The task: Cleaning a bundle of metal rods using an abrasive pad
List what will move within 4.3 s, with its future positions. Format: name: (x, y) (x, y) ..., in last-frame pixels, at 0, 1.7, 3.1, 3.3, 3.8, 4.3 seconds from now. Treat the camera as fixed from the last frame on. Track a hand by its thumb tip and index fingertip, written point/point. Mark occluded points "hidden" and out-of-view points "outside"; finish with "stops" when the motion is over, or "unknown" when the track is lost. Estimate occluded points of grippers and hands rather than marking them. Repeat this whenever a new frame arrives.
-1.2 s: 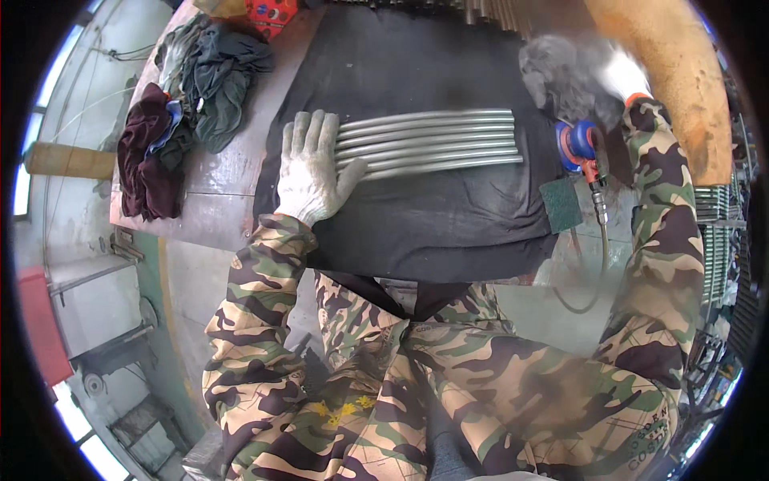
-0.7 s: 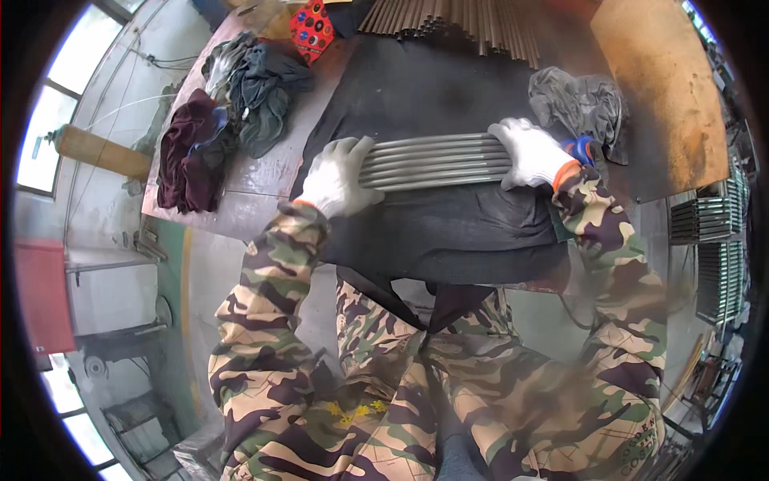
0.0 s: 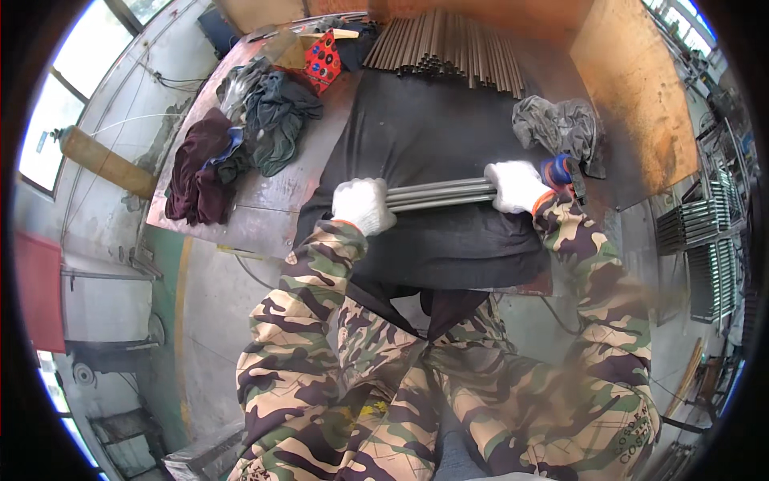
bundle of shiny silver rods: (439, 194) (383, 252) (327, 460) (330, 468) (328, 467) (332, 474)
left hand: (382, 214)/(376, 198) (355, 301)/(344, 292) (368, 448)/(366, 448) (367, 451)/(364, 451) (363, 453)/(366, 452) (359, 457)/(365, 454)
right hand: (501, 194)/(493, 181) (481, 148)/(446, 106) (347, 238)/(343, 234) (344, 244)/(342, 241) (357, 243)/(354, 240) (355, 247)/(353, 243)

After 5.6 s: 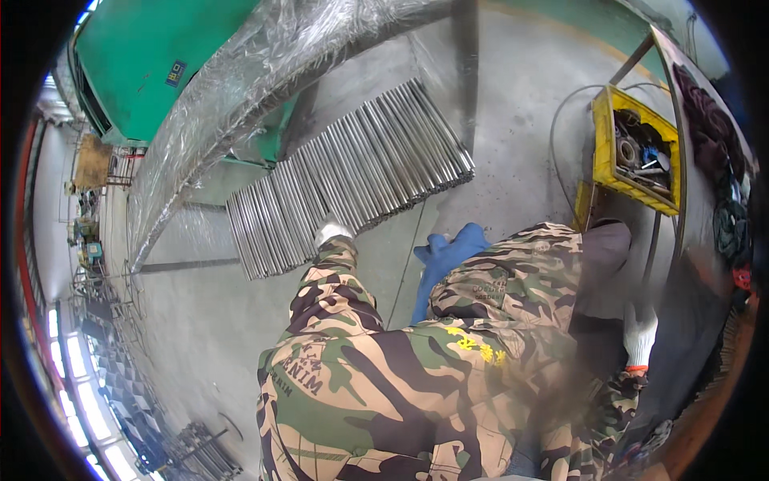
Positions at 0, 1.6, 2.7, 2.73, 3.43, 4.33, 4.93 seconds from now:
bundle of dull brownish rods: hidden hidden hidden hidden (692, 406) hidden (701, 377)
left hand: (345, 224)/(335, 217) (680, 282)/(693, 278) unknown
right hand: (631, 305)/(633, 300) (672, 380)/(673, 374) (680, 407)/(675, 408) (679, 408)/(674, 409) (682, 402)/(675, 409) (664, 452)/(661, 453) (678, 381)/(681, 375)

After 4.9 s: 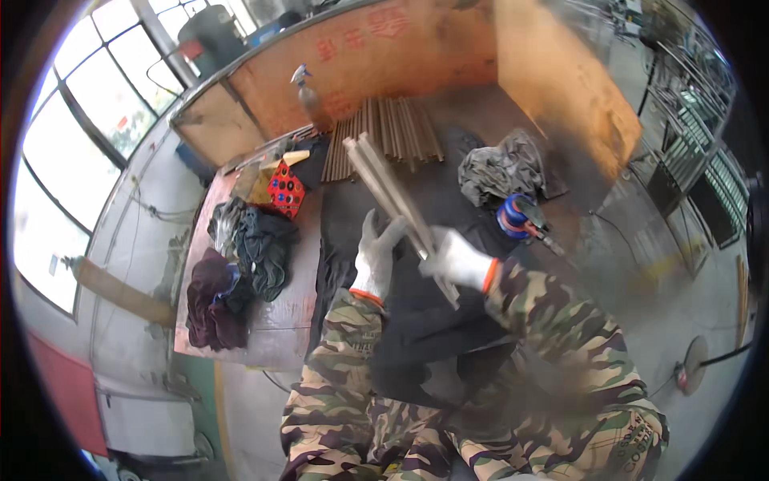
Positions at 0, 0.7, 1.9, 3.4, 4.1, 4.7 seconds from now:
bundle of dull brownish rods: (400, 214) hidden (402, 292) (411, 274) stops
left hand: (399, 221)/(383, 212) (416, 240)/(406, 231) (340, 287)/(340, 282) (381, 303)/(356, 258) (381, 299)/(358, 258) (388, 295)/(362, 258)
right hand: (418, 264)/(416, 248) (400, 274)/(397, 256) (474, 282)/(465, 270) (472, 234)/(468, 214) (492, 269)/(492, 237) (491, 260)/(486, 236)

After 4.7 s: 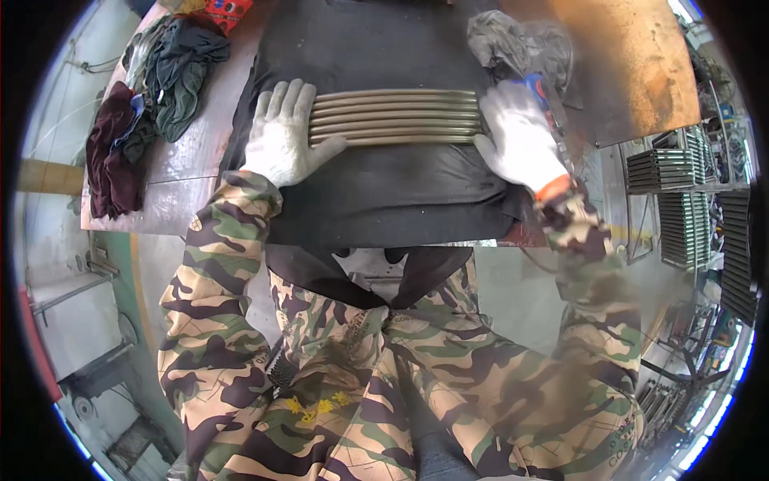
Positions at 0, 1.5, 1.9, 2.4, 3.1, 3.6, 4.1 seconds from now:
bundle of dull brownish rods: (382, 117) (386, 119) (373, 120) (373, 120) (364, 120) (374, 115) (378, 125)
blue and red pneumatic sander: (533, 90) (521, 97) (586, 93) (540, 102) (443, 107) (455, 95) (453, 122)
left hand: (335, 140)/(311, 84) (326, 144)/(307, 90) (346, 142)/(325, 87) (521, 255)/(530, 200) (357, 120)/(333, 83) (362, 106)/(342, 71) (356, 122)/(342, 81)
right hand: (484, 134)/(489, 103) (516, 89)/(530, 67) (597, 92)/(609, 81) (541, 89)/(549, 61) (445, 91)/(451, 76) (464, 76)/(466, 65) (455, 96)/(451, 84)

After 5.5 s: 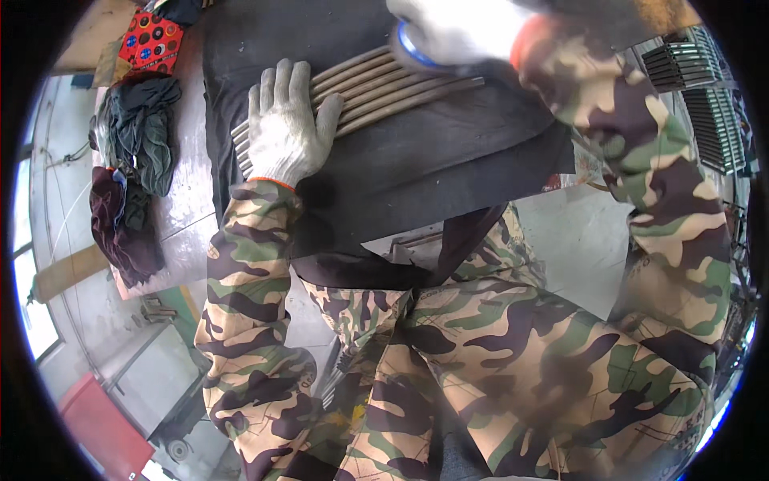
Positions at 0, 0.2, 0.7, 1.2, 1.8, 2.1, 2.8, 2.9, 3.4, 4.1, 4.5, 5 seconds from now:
bundle of dull brownish rods: (358, 94) (365, 94) (348, 103) (363, 86) (349, 84) (345, 85) (335, 87) (346, 81) (351, 73) (367, 73) (350, 84) (347, 83)
blue and red pneumatic sander: (421, 43) (436, 60) (404, 51) (439, 41) (436, 37) (430, 32) (421, 40) (440, 57) (424, 35) (442, 53) (416, 36) (405, 70)
left hand: (334, 98)/(304, 60) (340, 106)/(305, 68) (337, 109)/(304, 69) (342, 91)/(306, 59) (323, 74)/(291, 55) (328, 69)/(290, 52) (335, 79)/(294, 46) (342, 64)/(306, 35) (334, 61)/(297, 33) (339, 71)/(305, 41) (338, 87)/(308, 60) (332, 83)/(308, 58)
right hand: (409, 28)/(419, 17) (423, 39)/(430, 25) (406, 38)/(411, 20) (433, 32)/(436, 16) (433, 24)/(429, 10) (425, 19)/(423, 5) (415, 28)/(408, 12) (430, 37)/(422, 20) (423, 16)/(425, 1) (430, 39)/(427, 21) (418, 32)/(412, 16) (404, 52)/(382, 36)

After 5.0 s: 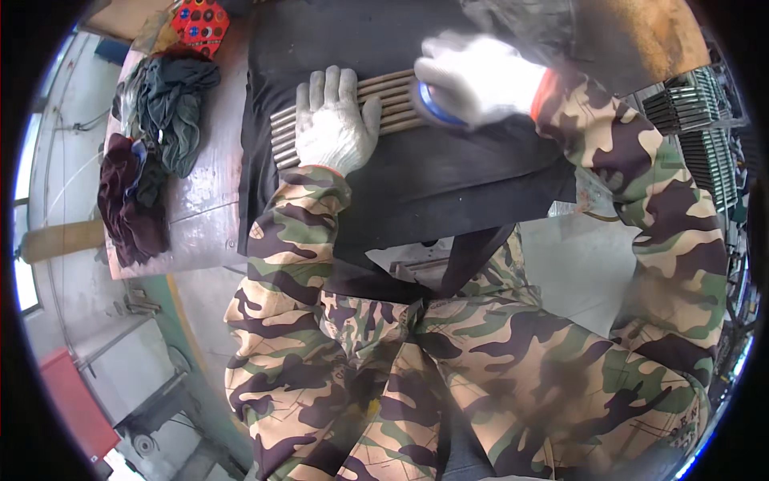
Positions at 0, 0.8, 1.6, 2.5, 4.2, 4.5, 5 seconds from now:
blue and red pneumatic sander: (441, 101) (424, 72) (427, 101) (418, 102) (417, 90) (420, 87) (436, 82)
right hand: (442, 85)/(425, 66) (423, 64)/(417, 48) (427, 82)/(432, 67) (417, 84)/(420, 72) (416, 64)/(425, 55) (416, 71)/(424, 62) (432, 65)/(440, 54)

